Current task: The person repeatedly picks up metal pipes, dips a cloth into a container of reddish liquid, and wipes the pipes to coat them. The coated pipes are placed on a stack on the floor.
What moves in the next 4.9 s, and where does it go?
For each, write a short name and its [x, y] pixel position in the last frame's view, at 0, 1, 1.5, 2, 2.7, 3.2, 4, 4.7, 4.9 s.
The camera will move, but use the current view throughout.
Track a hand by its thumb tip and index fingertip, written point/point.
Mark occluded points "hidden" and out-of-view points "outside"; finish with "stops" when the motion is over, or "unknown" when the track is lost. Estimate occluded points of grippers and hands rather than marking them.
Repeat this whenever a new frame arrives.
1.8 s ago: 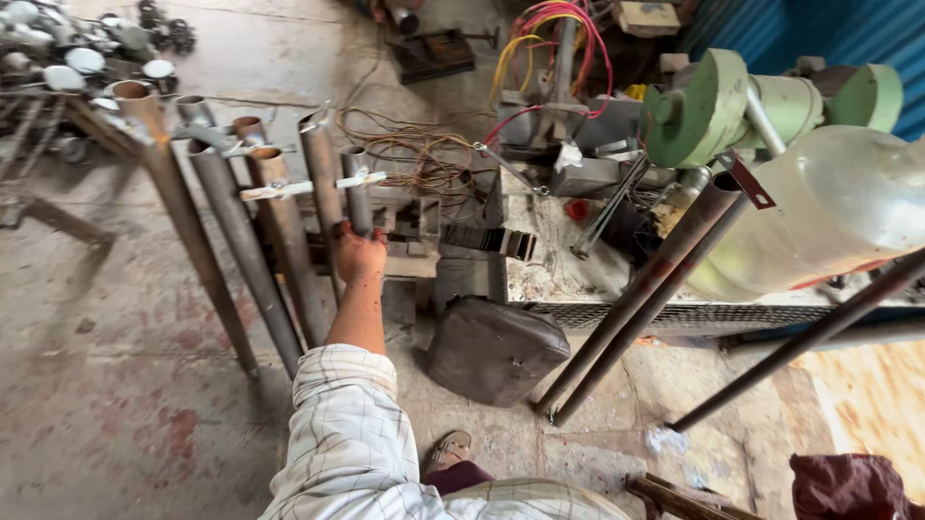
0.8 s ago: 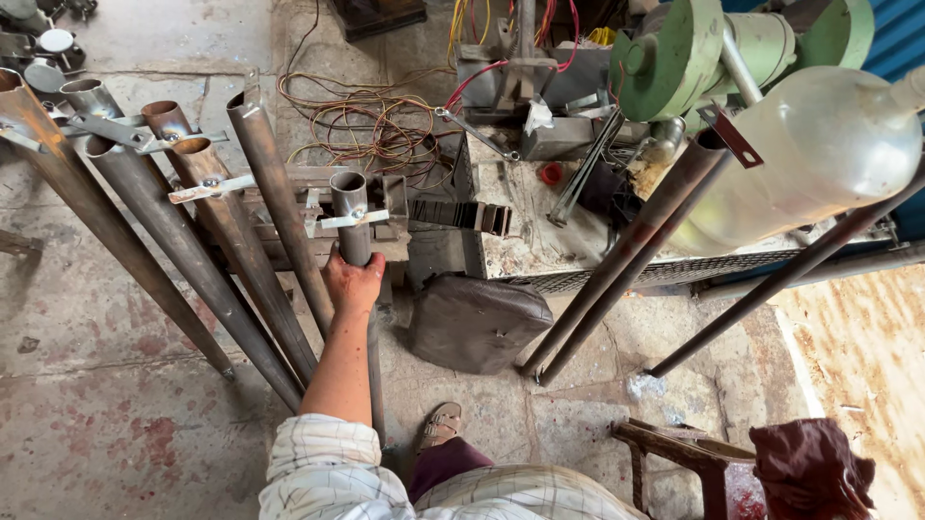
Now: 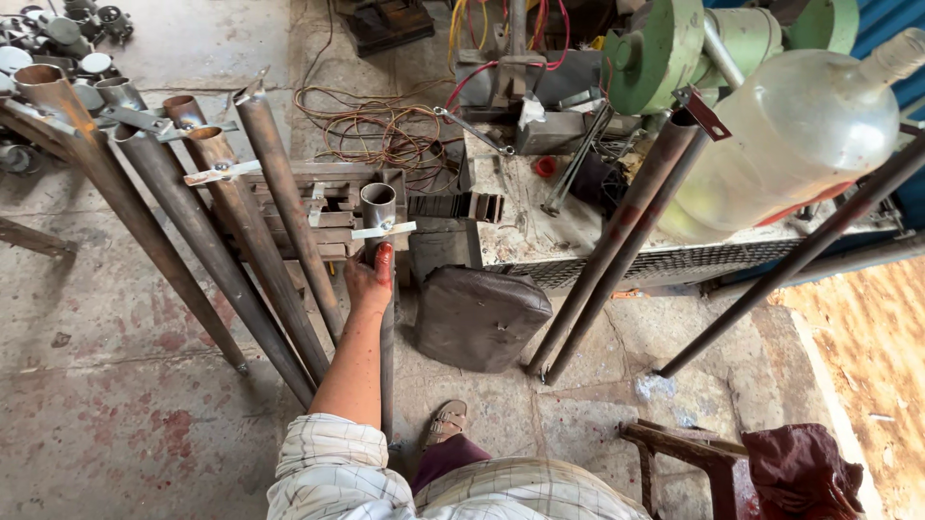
metal pipe with welded cross tab: [383, 282] [377, 331] [613, 471] [746, 451] [746, 462] [730, 446] [713, 428] [747, 455] [742, 457]
red-stained cloth: [802, 471] outside outside outside outside [803, 510] outside [823, 514] outside
left hand: [388, 246]/[382, 252] [402, 306]/[392, 297] [634, 447]/[630, 421] [783, 453]/[755, 415] [749, 476]/[759, 432] [726, 462]/[752, 429] [714, 437]/[726, 413] [733, 478]/[762, 459] [737, 481]/[748, 451]
right hand: [819, 430]/[803, 405] outside/[767, 511] outside outside outside [810, 505]/[809, 485] [810, 513]/[820, 501] [808, 511]/[824, 509] [826, 519]/[843, 510]

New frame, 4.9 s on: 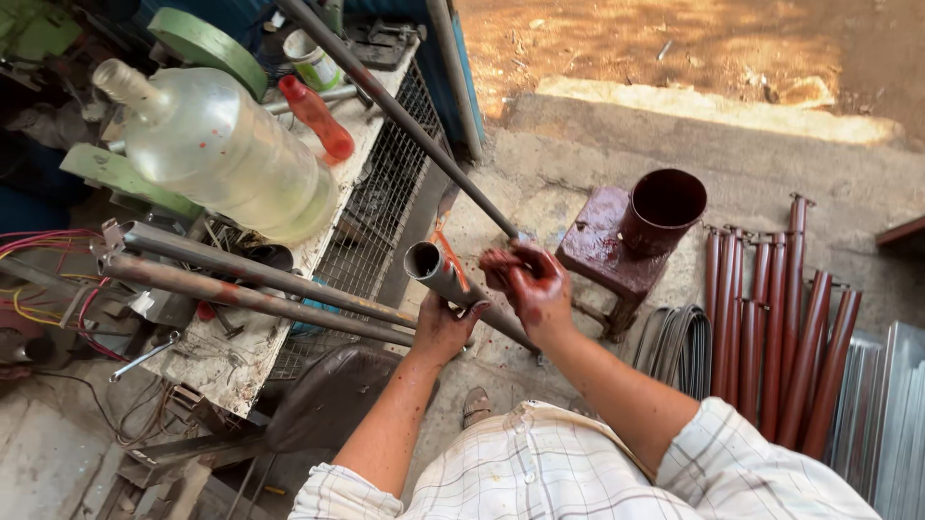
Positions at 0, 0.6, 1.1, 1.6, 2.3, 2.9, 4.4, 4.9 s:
metal pipe with welded cross tab: [465, 295] [498, 286] [573, 314] [588, 313] [581, 289] [595, 285] [583, 266] [541, 270]
red-stained cloth: [509, 269] [536, 290] [629, 309] [636, 295] [626, 307] [651, 282] [568, 317] [581, 268]
left hand: [485, 307]/[467, 282] [518, 300]/[497, 276] [586, 336]/[564, 292] [597, 336]/[589, 286] [574, 314]/[573, 278] [584, 313]/[573, 270] [577, 305]/[557, 254] [552, 295]/[544, 269]
right hand: [505, 274]/[504, 255] [526, 290]/[522, 275] [611, 308]/[605, 283] [629, 298]/[615, 279] [606, 321]/[596, 312] [660, 266]/[649, 259] [571, 324]/[556, 315] [583, 272]/[578, 253]

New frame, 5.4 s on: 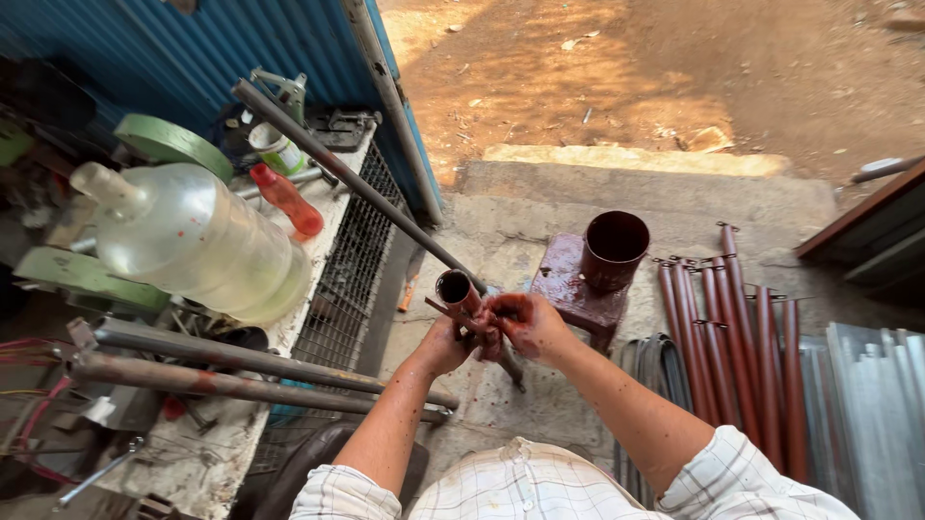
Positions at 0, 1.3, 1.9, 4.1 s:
metal pipe with welded cross tab: [474, 318] [460, 324] [460, 338] [353, 331]
red-stained cloth: [499, 318] [554, 317] [480, 318] [464, 359]
left hand: [486, 341]/[488, 313] [463, 343]/[462, 314] [475, 368]/[482, 340] [354, 290]/[359, 252]
right hand: [497, 315]/[486, 309] [568, 316]/[554, 310] [448, 346]/[457, 299] [458, 367]/[455, 348]

